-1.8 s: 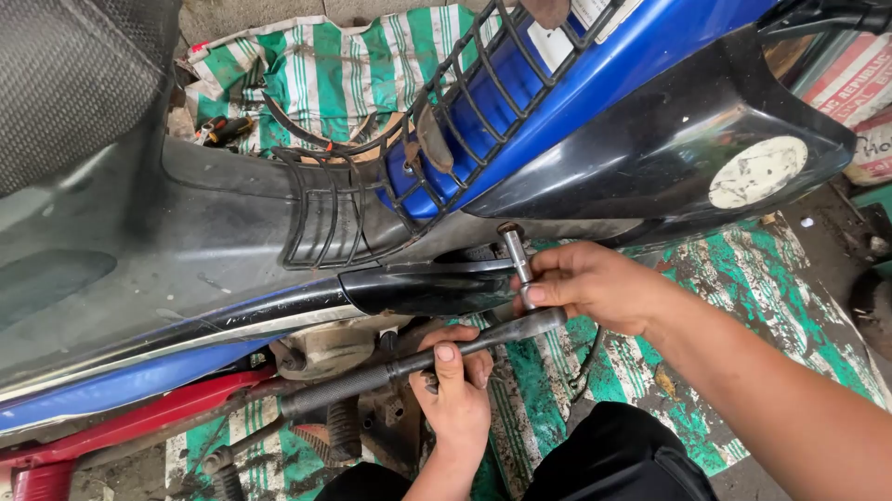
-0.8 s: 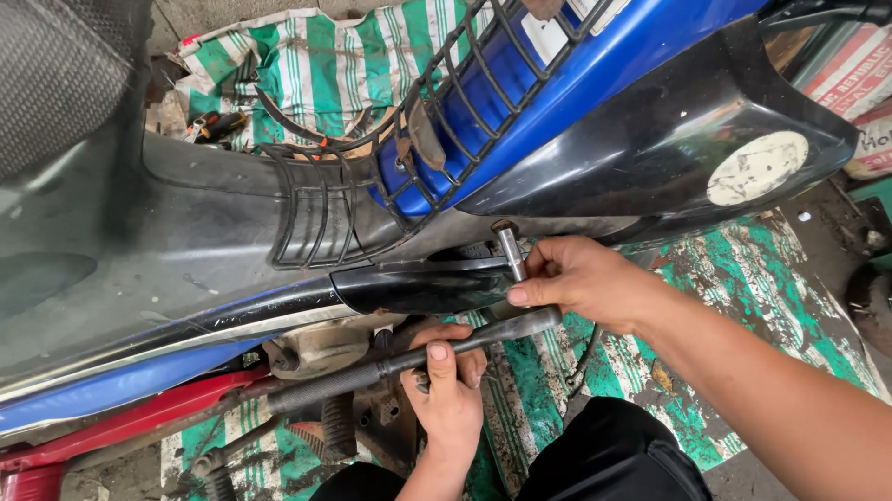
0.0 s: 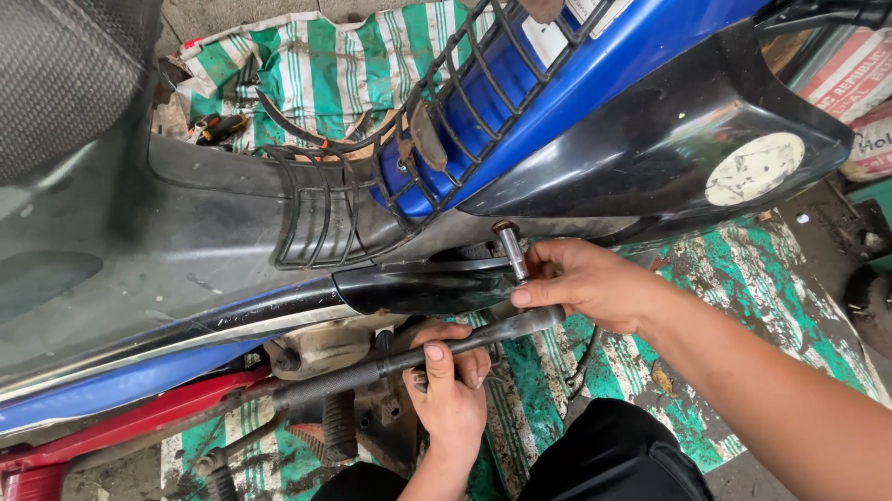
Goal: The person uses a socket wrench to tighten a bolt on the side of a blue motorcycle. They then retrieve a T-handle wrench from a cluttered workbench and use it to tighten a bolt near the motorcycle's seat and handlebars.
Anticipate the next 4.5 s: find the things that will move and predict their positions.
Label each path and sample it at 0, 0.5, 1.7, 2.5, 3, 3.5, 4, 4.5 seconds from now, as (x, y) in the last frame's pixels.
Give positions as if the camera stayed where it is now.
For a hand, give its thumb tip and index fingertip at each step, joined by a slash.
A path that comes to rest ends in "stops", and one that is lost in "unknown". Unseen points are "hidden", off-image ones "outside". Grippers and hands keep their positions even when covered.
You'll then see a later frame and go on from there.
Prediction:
right hand: (513, 299)/(519, 285) (522, 287)/(500, 280) (518, 287)/(525, 291) (514, 299)/(504, 297) (501, 304)/(518, 290) (501, 304)/(522, 289) (522, 290)/(496, 278) (514, 295)/(518, 289)

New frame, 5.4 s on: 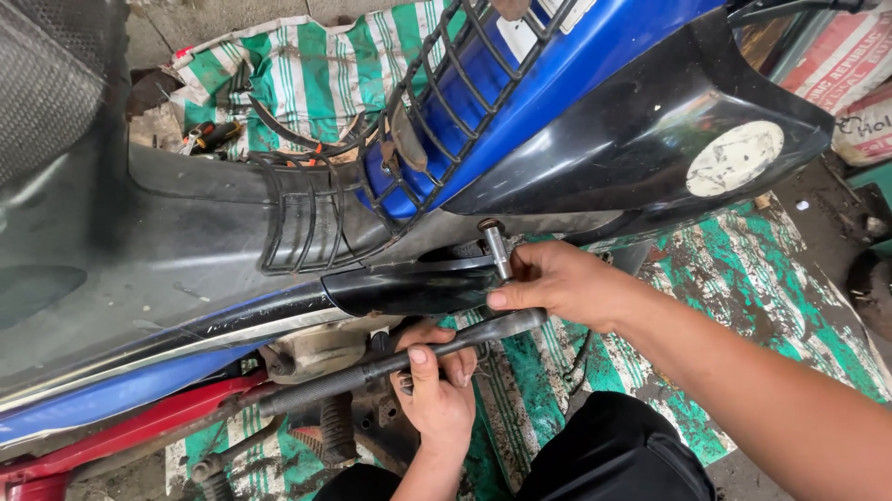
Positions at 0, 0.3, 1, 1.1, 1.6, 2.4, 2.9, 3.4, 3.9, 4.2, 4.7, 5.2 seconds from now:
socket ratchet wrench with black handle: (401, 362) (403, 360) (400, 358) (399, 355) (383, 341) (370, 362) (356, 398) outside hidden hidden outside outside
small bolt with washer: (488, 224) (489, 224) (486, 226) (486, 225) (489, 223) (491, 249) hidden hidden hidden hidden hidden outside
left hand: (419, 352)/(450, 341) (421, 351)/(453, 340) (416, 350)/(448, 338) (416, 347)/(447, 337) (412, 329)/(437, 323) (397, 352)/(416, 347) (392, 383)/(413, 386) outside unknown
right hand: (490, 300)/(510, 295) (497, 297)/(512, 284) (509, 282)/(504, 279) (510, 281)/(500, 279) (490, 268)/(484, 255) (497, 287)/(491, 235) (506, 281)/(488, 279) (617, 492)/outside unknown

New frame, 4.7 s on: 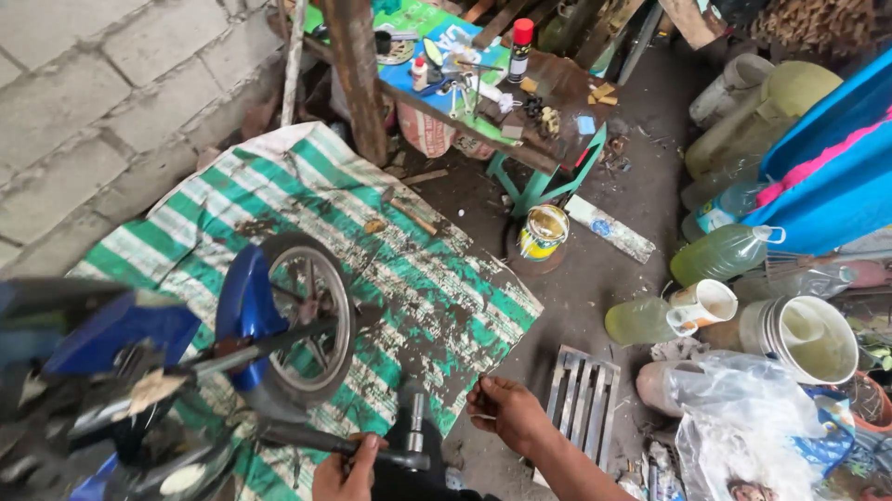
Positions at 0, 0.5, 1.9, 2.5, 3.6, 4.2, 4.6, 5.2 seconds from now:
socket ratchet wrench with black handle: (348, 447) (368, 278) (424, 131) (442, 113) (463, 104) (467, 98) (472, 82) (522, 81)
small bolt with washer: hidden (506, 256) hidden hidden hidden (520, 119) stops
white face mask: (492, 95) (492, 95) (484, 88) (507, 75) (516, 95) (519, 102) stops
left hand: (371, 429)/(386, 451) (388, 272)/(386, 288) (439, 126)/(442, 138) (455, 109)/(456, 122) (475, 102)/(477, 112) (481, 93)/(478, 108) (485, 77)/(488, 93) (529, 72)/(522, 82)
right hand: (485, 378)/(478, 392) (515, 241)/(507, 252) (494, 96)/(497, 104) (521, 85)/(521, 92) (513, 106)/(515, 115) (519, 117)/(521, 124) (515, 103)/(513, 107) (504, 90)/(492, 89)

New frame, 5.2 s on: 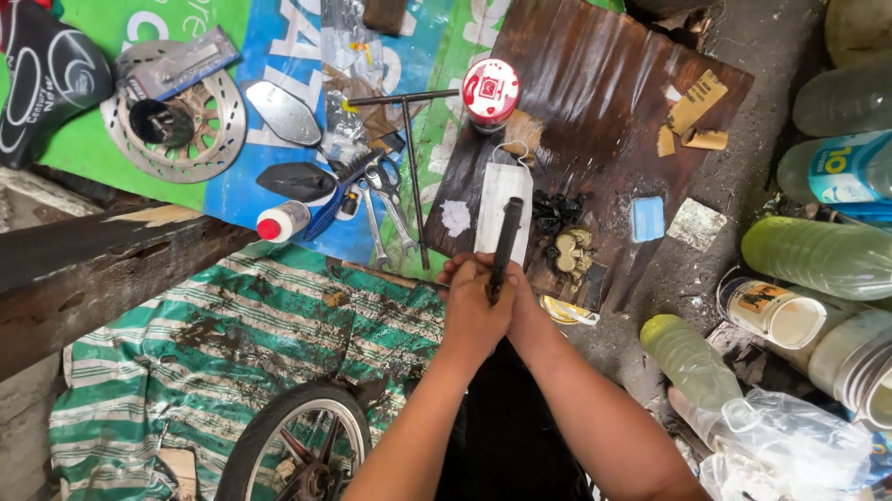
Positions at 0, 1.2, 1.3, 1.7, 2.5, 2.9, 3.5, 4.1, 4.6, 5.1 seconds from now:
socket ratchet wrench with black handle: (502, 257) (406, 273) (410, 272) (440, 210) (492, 276) (464, 258) (423, 200) (422, 211) stops
small dark spanner: hidden hidden hidden (398, 320) hidden hidden (401, 221) (395, 224) (395, 224) hidden
black T-handle wrench: (414, 174) (414, 174) (414, 174) (414, 174) (414, 174) (394, 153) (390, 144) stops
left hand: (517, 284)/(503, 298) (418, 261)/(436, 289) (420, 262)/(435, 286) (402, 307)/(406, 266) (419, 262)/(407, 255) (394, 229)/(382, 225) (409, 228)/(401, 218) (375, 231)/(373, 217) (338, 440)/(330, 431) outside
right hand: (467, 256)/(441, 267) (436, 339)/(439, 313) (437, 330)/(439, 317) (438, 252)/(452, 253) (497, 324)/(510, 318) (468, 311)/(482, 303) (430, 264)/(445, 251) (452, 293)/(458, 272) outside outside

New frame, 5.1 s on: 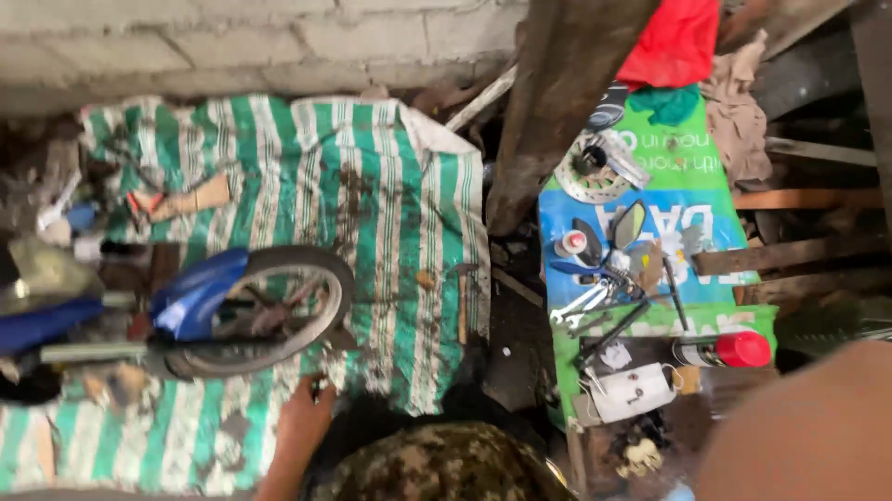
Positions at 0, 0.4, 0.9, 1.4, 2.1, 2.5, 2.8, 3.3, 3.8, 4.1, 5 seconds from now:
black Allen key: (316, 388) (215, 462) outside outside outside outside outside hidden hidden hidden outside
left hand: (326, 380)/(321, 372) (206, 455)/(215, 440) outside outside outside outside outside outside outside outside outside
right hand: outside outside/(247, 469) outside outside outside outside outside outside outside outside outside

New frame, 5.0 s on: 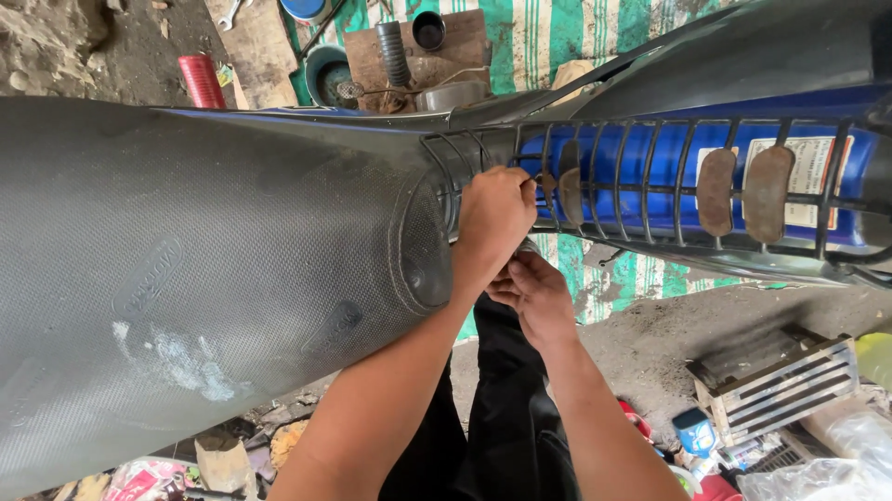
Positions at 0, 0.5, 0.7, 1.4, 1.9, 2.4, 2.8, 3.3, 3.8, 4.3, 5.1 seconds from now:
black Allen key: (530, 181) (529, 230) (531, 231) (531, 230) (536, 231) (568, 217) (575, 225) (568, 226) (547, 237) (527, 182) hidden
left hand: (534, 180)/(530, 192) (542, 182)/(538, 189) (545, 182)/(539, 186) (543, 182)/(539, 185) (537, 181)/(535, 185) (536, 177)/(538, 189) (539, 176)/(535, 188) (539, 178)/(538, 190) (518, 203)/(514, 206) (526, 184)/(531, 178) (537, 188)/(536, 187)
right hand: (512, 262)/(505, 256) (525, 261)/(515, 262) (528, 261)/(517, 264) (529, 257)/(515, 264) (541, 257)/(528, 277) (595, 244)/(583, 260) (615, 252)/(599, 238) (604, 253)/(589, 249) (585, 256)/(574, 250) (483, 267)/(472, 265) (481, 261)/(472, 265)

